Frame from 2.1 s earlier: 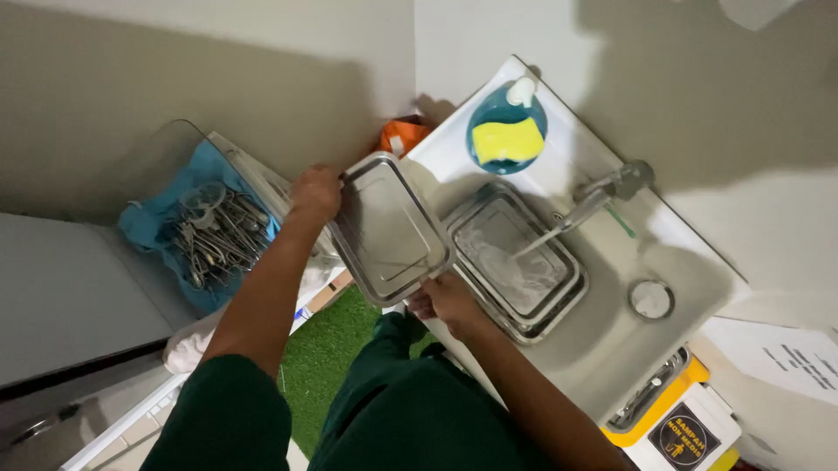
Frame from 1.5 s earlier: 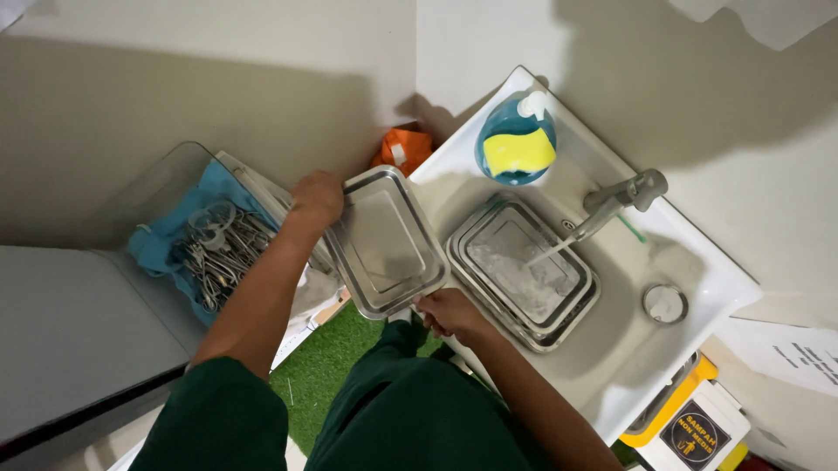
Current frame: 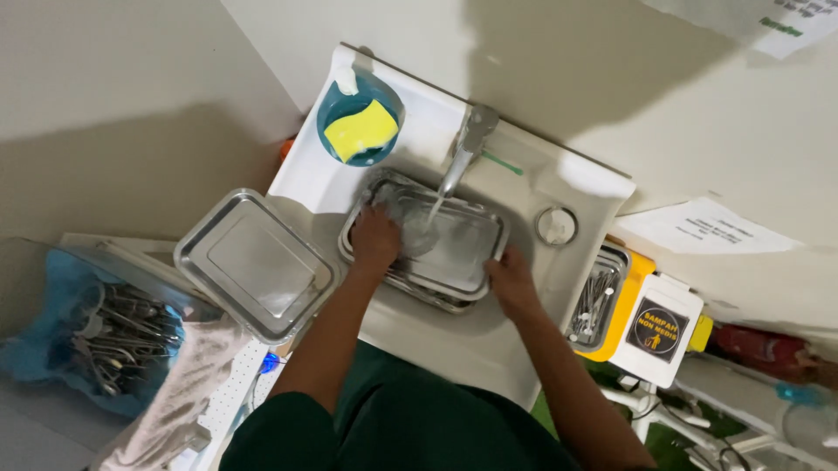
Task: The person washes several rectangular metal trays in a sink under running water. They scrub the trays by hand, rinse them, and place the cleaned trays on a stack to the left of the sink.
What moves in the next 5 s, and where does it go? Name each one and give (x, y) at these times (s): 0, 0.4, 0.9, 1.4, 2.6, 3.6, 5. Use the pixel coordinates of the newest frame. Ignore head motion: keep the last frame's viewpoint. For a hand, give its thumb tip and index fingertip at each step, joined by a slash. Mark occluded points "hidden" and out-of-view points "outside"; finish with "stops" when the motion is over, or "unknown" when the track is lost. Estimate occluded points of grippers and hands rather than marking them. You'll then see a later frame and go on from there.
rectangular steel tray: (439, 242) (444, 237) (406, 231) (462, 231) (426, 231) (493, 265) (466, 231)
left hand: (392, 221)/(381, 205) (396, 218)/(382, 205) (362, 217)/(357, 208) (416, 208)/(414, 209) (375, 208)/(374, 210) (421, 239)/(430, 231) (396, 222)/(396, 218)
right hand: (489, 262)/(492, 262) (499, 250)/(503, 252) (410, 226)/(432, 187) (525, 253)/(540, 234) (492, 242)/(495, 226) (568, 317)/(573, 307) (527, 260)/(535, 249)

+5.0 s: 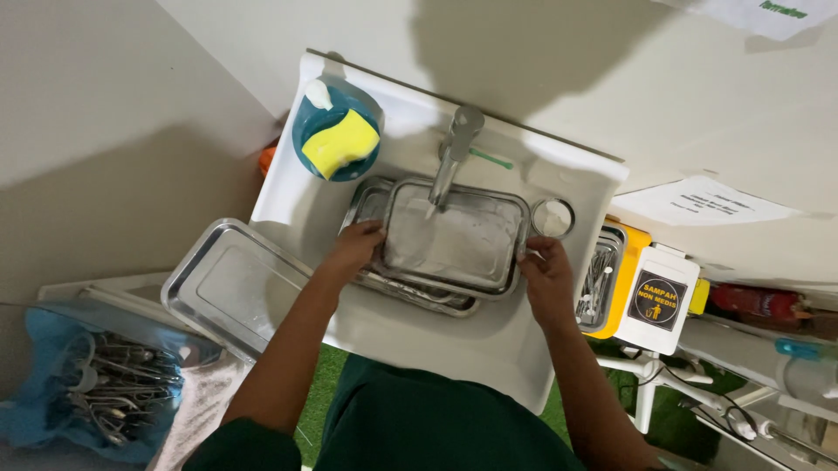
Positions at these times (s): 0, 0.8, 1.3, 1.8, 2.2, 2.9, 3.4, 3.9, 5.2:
rectangular steel tray: (454, 237) (405, 248) (433, 249) (485, 261) (510, 284) (421, 251) (393, 247) (437, 262) (441, 251)
left hand: (383, 231)/(383, 226) (359, 259)/(355, 258) (363, 243)/(364, 234) (419, 235)/(426, 228) (433, 259)/(440, 255) (357, 245)/(355, 223) (352, 263)/(342, 230) (372, 250)/(367, 229) (378, 246)/(368, 254)
right hand: (521, 256)/(529, 244) (469, 232)/(469, 219) (510, 253)/(509, 231) (554, 287)/(564, 262) (588, 309)/(586, 272) (499, 269)/(495, 243) (454, 235)/(452, 218) (514, 267)/(518, 246) (539, 336)/(541, 326)

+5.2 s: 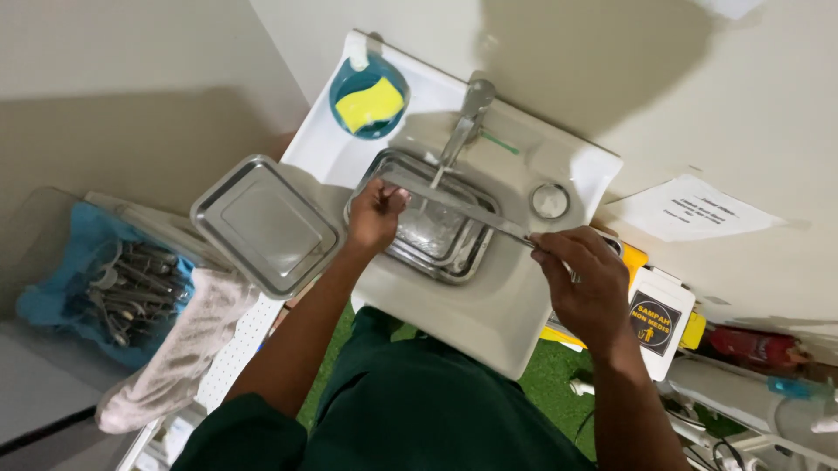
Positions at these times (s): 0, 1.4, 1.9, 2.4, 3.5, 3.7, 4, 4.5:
rectangular steel tray: (458, 209) (288, 229) (284, 227) (272, 222) stops
rectangular steel tray: (420, 221) (420, 221) (426, 217) (424, 225) (423, 236) (425, 233) (433, 231) (475, 236)
left hand: (403, 194)/(394, 199) (242, 183)/(246, 171) (257, 169)/(250, 155) (371, 203)/(364, 195) (370, 220)/(360, 210) (377, 219)/(367, 211) (379, 215)/(377, 202) (424, 205)/(420, 208)
right hand: (536, 251)/(539, 237) (341, 255)/(349, 267) (432, 241)/(440, 243) (460, 248)/(474, 250) (470, 251)/(479, 252) (473, 255)/(486, 253) (482, 247)/(492, 245) (527, 239)/(537, 234)

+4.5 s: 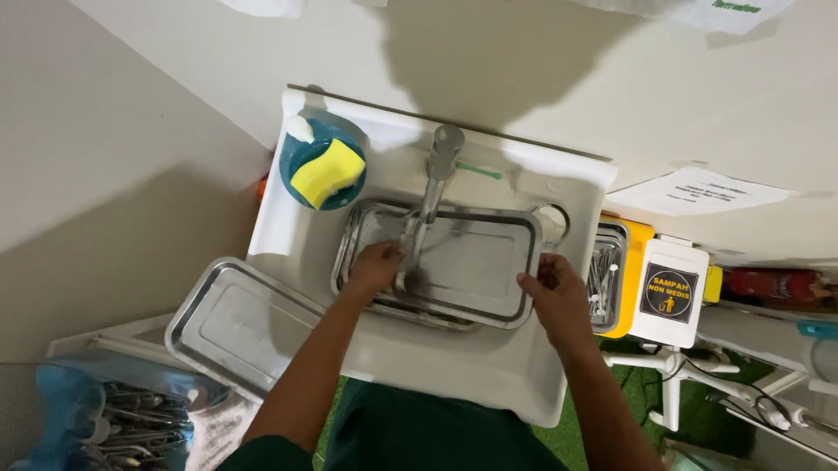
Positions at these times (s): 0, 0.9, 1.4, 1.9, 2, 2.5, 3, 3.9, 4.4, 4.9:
rectangular steel tray: (465, 267) (425, 252) (449, 254) (435, 264) (427, 262) (413, 258) (438, 247) (438, 261) stops
left hand: (402, 252)/(400, 253) (365, 255)/(358, 250) (384, 253)/(381, 244) (368, 270)/(363, 262) (364, 271)/(360, 264) (351, 267)/(348, 257) (377, 241)/(363, 233) (388, 247)/(379, 238) (437, 258)/(410, 219) (434, 269)/(422, 228)
right hand: (521, 276)/(530, 265) (487, 258)/(492, 247) (508, 254)/(521, 239) (498, 255)/(501, 244) (491, 254)/(493, 243) (478, 250)/(481, 236) (498, 249)/(516, 227) (427, 235)/(443, 200) (493, 257)/(493, 252) (499, 251)/(494, 240)

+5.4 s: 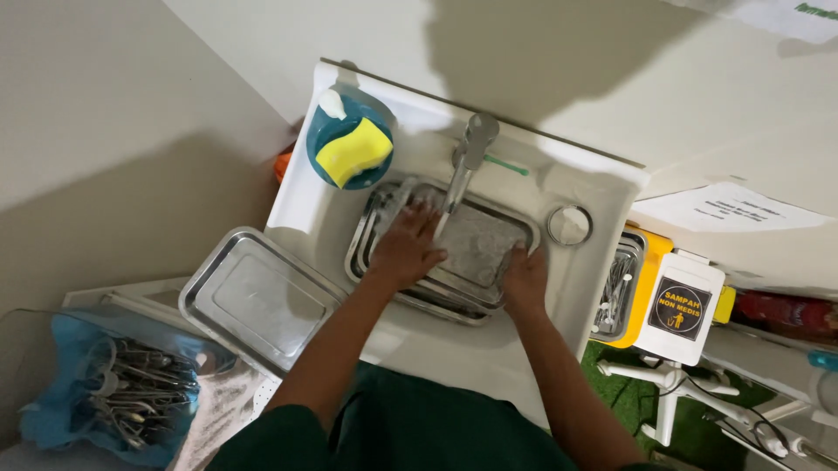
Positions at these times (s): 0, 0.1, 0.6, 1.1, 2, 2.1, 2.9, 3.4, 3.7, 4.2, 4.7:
rectangular steel tray: (469, 241) (466, 241) (447, 245) (460, 250) (426, 257) (427, 262) (502, 290) (501, 307) (468, 265) (438, 239) (452, 237)
left hand: (445, 252)/(437, 210) (435, 256)/(430, 217) (399, 225)/(384, 226) (405, 230)/(401, 226) (379, 230)/(372, 229) (378, 236)/(358, 222) (437, 248)/(433, 242) (430, 259)/(444, 261) (393, 253)/(397, 255) (382, 255)/(382, 236) (384, 239)/(390, 239)
right hand: (520, 244)/(512, 246) (521, 242)/(518, 234) (505, 215)/(513, 221) (421, 261)/(418, 229) (479, 262)/(492, 239) (484, 265)/(495, 250) (556, 306)/(576, 274) (550, 361)/(528, 352) (526, 311)/(522, 308) (499, 266)/(507, 242) (512, 269)/(525, 236)

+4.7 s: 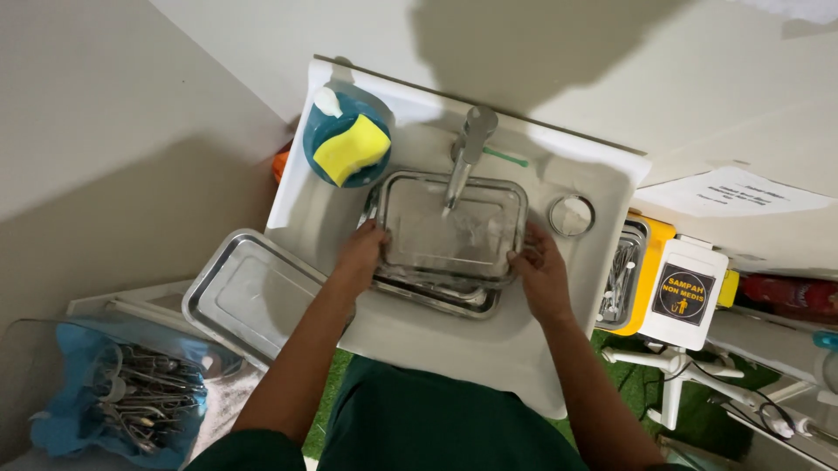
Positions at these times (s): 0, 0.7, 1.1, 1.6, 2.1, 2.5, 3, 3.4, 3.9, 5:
rectangular steel tray: (450, 229) (457, 244) (432, 250) (423, 247) (469, 231) (480, 249) (402, 270) (384, 264) (356, 245) (358, 260)
left hand: (383, 233)/(388, 233) (383, 244)/(393, 251) (374, 265)/(378, 269) (373, 274)/(376, 272) (395, 239)/(394, 224) (405, 259)/(407, 251) (382, 307)/(380, 286) (354, 331)/(352, 314) (286, 337)/(288, 323) (273, 342)/(271, 320)
right hand: (511, 258)/(523, 225) (529, 257)/(532, 230) (505, 251)/(506, 225) (488, 244)/(487, 220) (531, 260)/(545, 225) (548, 271)/(558, 237) (451, 260)/(442, 232) (426, 253)/(421, 223) (445, 231)/(440, 181) (451, 246)/(449, 197)

